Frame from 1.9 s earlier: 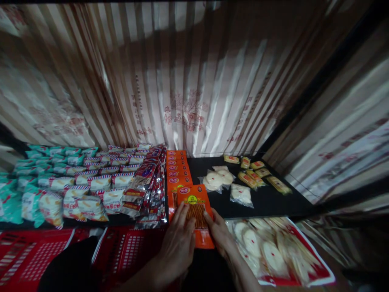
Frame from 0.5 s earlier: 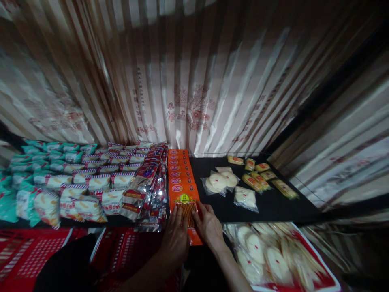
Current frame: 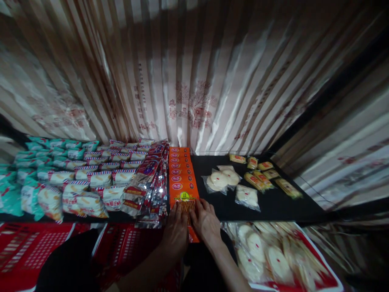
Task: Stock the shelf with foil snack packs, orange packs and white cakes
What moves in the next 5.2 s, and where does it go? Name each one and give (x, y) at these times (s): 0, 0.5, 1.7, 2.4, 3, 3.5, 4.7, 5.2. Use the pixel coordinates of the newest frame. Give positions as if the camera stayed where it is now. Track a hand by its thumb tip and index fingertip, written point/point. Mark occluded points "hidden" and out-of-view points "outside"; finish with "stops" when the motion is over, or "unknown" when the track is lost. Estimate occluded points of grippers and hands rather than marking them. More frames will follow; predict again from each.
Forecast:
left hand: (187, 226)/(186, 213) (189, 218)/(187, 202) (195, 220)/(186, 198) (196, 220)/(185, 197) (198, 220)/(185, 197) (200, 222)/(186, 196) (196, 222)/(185, 196) (194, 216)/(188, 198)
right hand: (193, 209)/(195, 201) (194, 209)/(196, 201) (183, 188)/(189, 179) (182, 186)/(189, 178) (177, 176)/(184, 165) (189, 168)/(188, 165) (188, 167)/(187, 165) (191, 156)/(192, 157)

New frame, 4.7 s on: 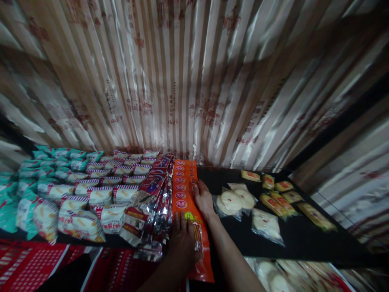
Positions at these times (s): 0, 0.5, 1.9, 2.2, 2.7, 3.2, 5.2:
left hand: (206, 257)/(192, 220) (203, 249)/(196, 223) (200, 255)/(189, 221) stops
right hand: (195, 185)/(194, 181) (198, 172)/(199, 171) (201, 192)/(199, 185) (214, 199)/(210, 191) (211, 191)/(206, 185) (210, 190)/(206, 183) (181, 206)/(173, 195)

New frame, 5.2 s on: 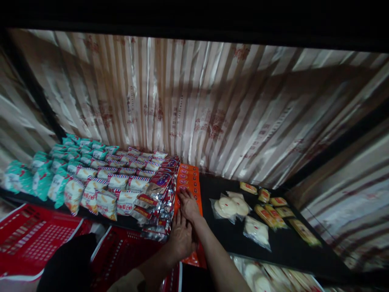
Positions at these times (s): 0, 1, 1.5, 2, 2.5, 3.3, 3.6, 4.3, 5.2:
red basket of white cakes: (274, 278) (274, 278) (274, 278) (274, 278) (274, 278) (274, 278) (274, 278) (274, 278) outside
right hand: (182, 202)/(176, 192) (209, 225)/(204, 218) (209, 239)/(205, 228) (203, 261)/(196, 249) outside/(231, 278) outside outside/(258, 286) outside outside

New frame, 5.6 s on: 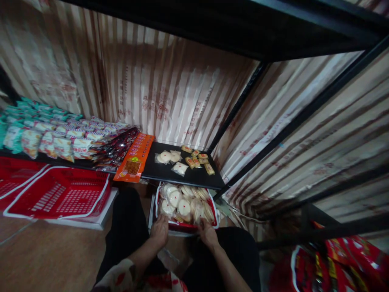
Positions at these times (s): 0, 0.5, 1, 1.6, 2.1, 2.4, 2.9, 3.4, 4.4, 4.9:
red basket of white cakes: (186, 207) (172, 206) stops
wrapped round white cake: hidden hidden (157, 191) (156, 192) (160, 192) (169, 190) (171, 178) (175, 165) (163, 142) (160, 144)
left hand: (164, 229)/(167, 217) (153, 226)/(154, 220) (156, 205)/(156, 197) (154, 202)/(159, 195) (159, 196)/(166, 190) (159, 188)/(166, 184) (167, 171)/(169, 169) (171, 162)/(170, 161) (161, 146)/(162, 141) (159, 146)/(160, 142)
right hand: (201, 226)/(198, 221) (187, 225)/(183, 225) (183, 207)/(181, 204) (178, 208)/(174, 207) (181, 205)/(178, 200) (172, 203)/(173, 189) (178, 181)/(175, 178) (183, 158)/(181, 161) unknown

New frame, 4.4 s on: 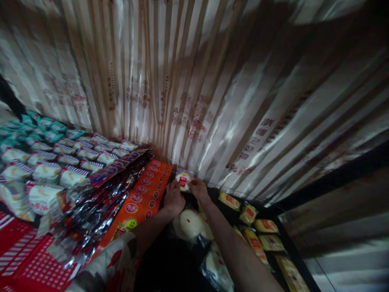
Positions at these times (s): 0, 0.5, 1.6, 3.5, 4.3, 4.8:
wrapped round white cake: (190, 223) (190, 223) (189, 231) (181, 191) (178, 184) (177, 184)
left hand: (179, 195)/(182, 183) (176, 192)/(179, 182) (192, 264)/(193, 227) (172, 196)/(178, 188) (173, 204)/(176, 190) (173, 205)/(176, 189)

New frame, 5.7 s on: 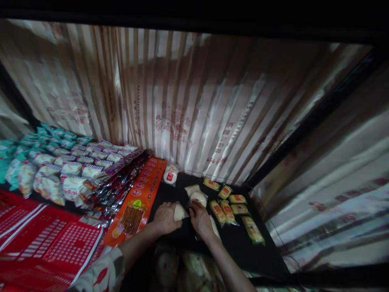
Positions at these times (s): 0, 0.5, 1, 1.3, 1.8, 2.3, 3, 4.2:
wrapped round white cake: (178, 213) (174, 199) (169, 202) (169, 202) (169, 189) (169, 183) stops
left hand: (180, 222)/(177, 206) (171, 191)/(178, 195) (168, 205)/(171, 200) (169, 199)/(171, 196) (164, 184)/(166, 177) (166, 189)/(171, 185) (167, 196)/(172, 186) (167, 196)/(170, 186)
right hand: (192, 209)/(188, 205) (178, 200)/(177, 199) (175, 203)/(179, 187) (172, 203)/(171, 191) (171, 190)/(173, 191) (172, 184)/(173, 184) (172, 182)/(176, 178) (193, 205)/(197, 195)

